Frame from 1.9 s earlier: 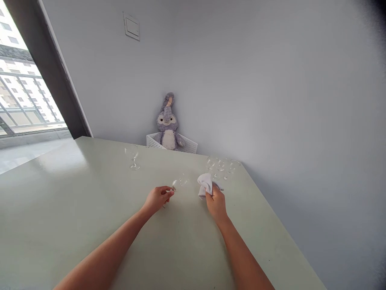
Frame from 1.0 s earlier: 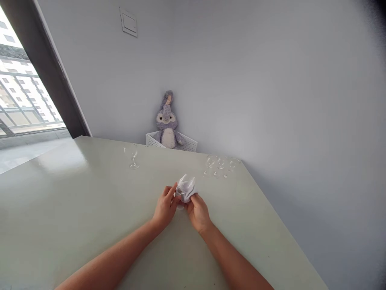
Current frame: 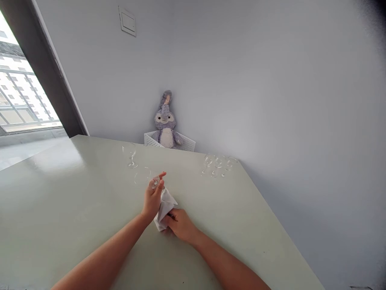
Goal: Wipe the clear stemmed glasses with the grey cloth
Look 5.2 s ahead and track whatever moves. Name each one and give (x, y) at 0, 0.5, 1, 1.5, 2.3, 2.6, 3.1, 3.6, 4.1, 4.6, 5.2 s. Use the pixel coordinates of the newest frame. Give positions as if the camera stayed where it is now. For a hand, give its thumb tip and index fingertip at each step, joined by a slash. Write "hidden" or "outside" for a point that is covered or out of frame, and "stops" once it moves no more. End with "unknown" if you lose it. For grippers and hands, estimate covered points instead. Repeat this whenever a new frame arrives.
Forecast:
grey cloth: (165, 209) (171, 214) (171, 214) (171, 214) (171, 214) (174, 215) (177, 209) (180, 204) (178, 209) (184, 212) (184, 207)
clear stemmed glass: (147, 178) (181, 193) (209, 171) stops
clear stemmed glass: (130, 156) (130, 156) (130, 156) (130, 156) (130, 156) (133, 157) (152, 166) (173, 187) (179, 196) (184, 200) (183, 197)
left hand: (163, 180)/(165, 176) (186, 204)/(185, 187) (184, 206)/(186, 192) (179, 200)/(183, 191) (140, 159)/(122, 154) (140, 158)/(131, 153) (157, 173)/(153, 170) (169, 189)/(169, 180) (172, 196)/(180, 190) (179, 203)/(179, 204) (178, 200)/(178, 202)
right hand: (162, 217)/(161, 222) (181, 201)/(177, 198) (206, 179)/(205, 181) (208, 182)/(208, 180) (171, 219)/(173, 204) (182, 220)/(186, 211) (188, 208)/(188, 204) (192, 188)/(188, 184) (179, 201)/(177, 201) (186, 209)/(183, 207) (188, 199)/(185, 200)

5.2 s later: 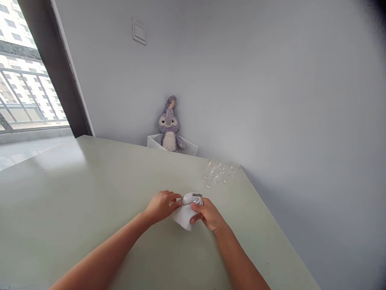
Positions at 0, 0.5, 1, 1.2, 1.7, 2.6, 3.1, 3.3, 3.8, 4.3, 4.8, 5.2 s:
grey cloth: (188, 211) (191, 202) (181, 195) (190, 189) (182, 207) (186, 206) (172, 230) (176, 232) (176, 232) (176, 232) (174, 229) (192, 212)
clear stemmed glass: (187, 201) (184, 204) (186, 200) (191, 204) (191, 192) (176, 190) (167, 183) (179, 196) (224, 181) (222, 175) (220, 178) (220, 178)
left hand: (181, 204)/(180, 206) (177, 204)/(174, 214) (179, 204)/(173, 209) (183, 210)/(184, 207) (181, 206)/(185, 188) (183, 198)/(174, 183) (174, 190)/(165, 176) (183, 202)/(179, 186) (181, 197)/(180, 185) (179, 196)/(181, 188) (180, 195)/(181, 189) (177, 188)/(180, 189)
right hand: (191, 203)/(188, 204) (193, 214)/(186, 208) (182, 209)/(177, 197) (194, 192)/(188, 192) (187, 200)/(182, 195) (188, 198)/(182, 198) (177, 212)/(175, 212) (184, 206)/(182, 198) (218, 190)/(216, 192) (221, 183)/(219, 184) (179, 228)/(182, 215) (207, 214)/(203, 208)

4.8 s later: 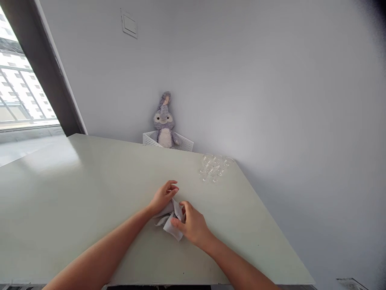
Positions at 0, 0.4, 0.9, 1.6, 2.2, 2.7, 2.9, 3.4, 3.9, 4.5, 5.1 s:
grey cloth: (172, 220) (188, 203) (179, 213) (183, 175) (154, 156) (91, 160) (62, 167) (101, 166) (173, 230) (53, 192) (180, 214)
left hand: (176, 189)/(178, 184) (174, 182)/(177, 183) (178, 203)/(182, 194) (189, 179)/(189, 172) (161, 159)/(159, 154) (101, 159)/(95, 156) (77, 164)/(69, 161) (111, 167)/(105, 163) (176, 241)/(185, 221) (78, 185)/(66, 183) (170, 196)/(172, 184)
right hand: (177, 219)/(179, 207) (203, 205)/(199, 200) (192, 215)/(189, 218) (196, 208)/(193, 212) (198, 206)/(196, 211) (198, 207)/(196, 212) (197, 208)/(196, 213) (195, 206)/(192, 210) (198, 209)/(195, 209) (218, 218)/(214, 216) (178, 221)/(178, 208)

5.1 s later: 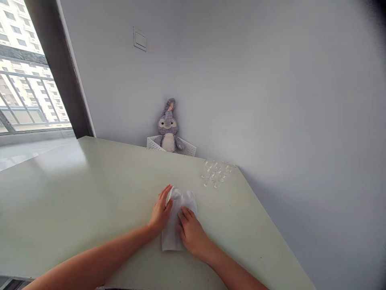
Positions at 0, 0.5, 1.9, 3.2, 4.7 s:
grey cloth: (179, 218) (187, 167) (210, 223) (248, 228) (248, 228)
clear stemmed glass: (206, 177) (206, 177) (206, 177) (206, 177) (152, 164)
clear stemmed glass: (217, 177) (217, 177) (217, 177) (218, 177) (124, 159)
left hand: (170, 200)/(172, 188) (162, 191)/(163, 183) (168, 192)/(165, 183) (194, 191)/(196, 187) (143, 172)/(139, 167)
right hand: (177, 225)/(177, 213) (179, 170)/(185, 167) (208, 244)/(205, 221) (215, 184)/(219, 178) (152, 177)/(155, 167)

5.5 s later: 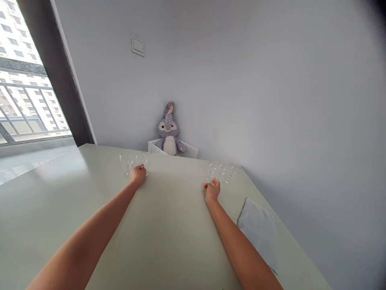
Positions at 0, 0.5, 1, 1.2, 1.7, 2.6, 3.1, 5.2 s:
clear stemmed glass: (212, 172) (208, 173) (195, 174) (195, 175) (154, 165) stops
clear stemmed glass: (221, 172) (221, 172) (221, 172) (221, 172) (221, 172) (221, 172) (221, 172) (152, 192)
right hand: (209, 184)/(214, 178) (204, 183)/(209, 173) (197, 186)/(197, 176) (197, 186)/(195, 176) (192, 187)/(186, 183) (192, 186)/(187, 184) (207, 182)/(206, 177) (229, 176)/(230, 175)

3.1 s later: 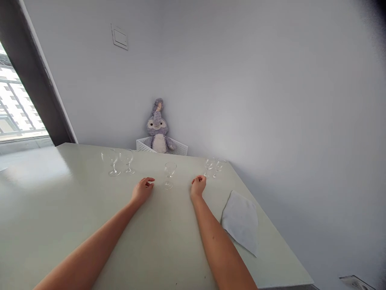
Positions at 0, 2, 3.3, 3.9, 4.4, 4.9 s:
grey cloth: (241, 221) (241, 221) (241, 221) (241, 221) (235, 215) (169, 179)
clear stemmed glass: (208, 168) (138, 190) (115, 172) (120, 172) stops
clear stemmed glass: (217, 169) (219, 169) (132, 168) stops
left hand: (152, 184)/(154, 181) (140, 195)/(138, 183) (121, 182)/(121, 176) (120, 181)/(118, 175) (113, 182)/(107, 176) (111, 182)/(104, 177)
right hand: (194, 178)/(193, 172) (215, 170)/(217, 170) (131, 179)/(130, 176) (149, 188)/(146, 182) (220, 213)/(227, 204) (159, 189)/(160, 178)

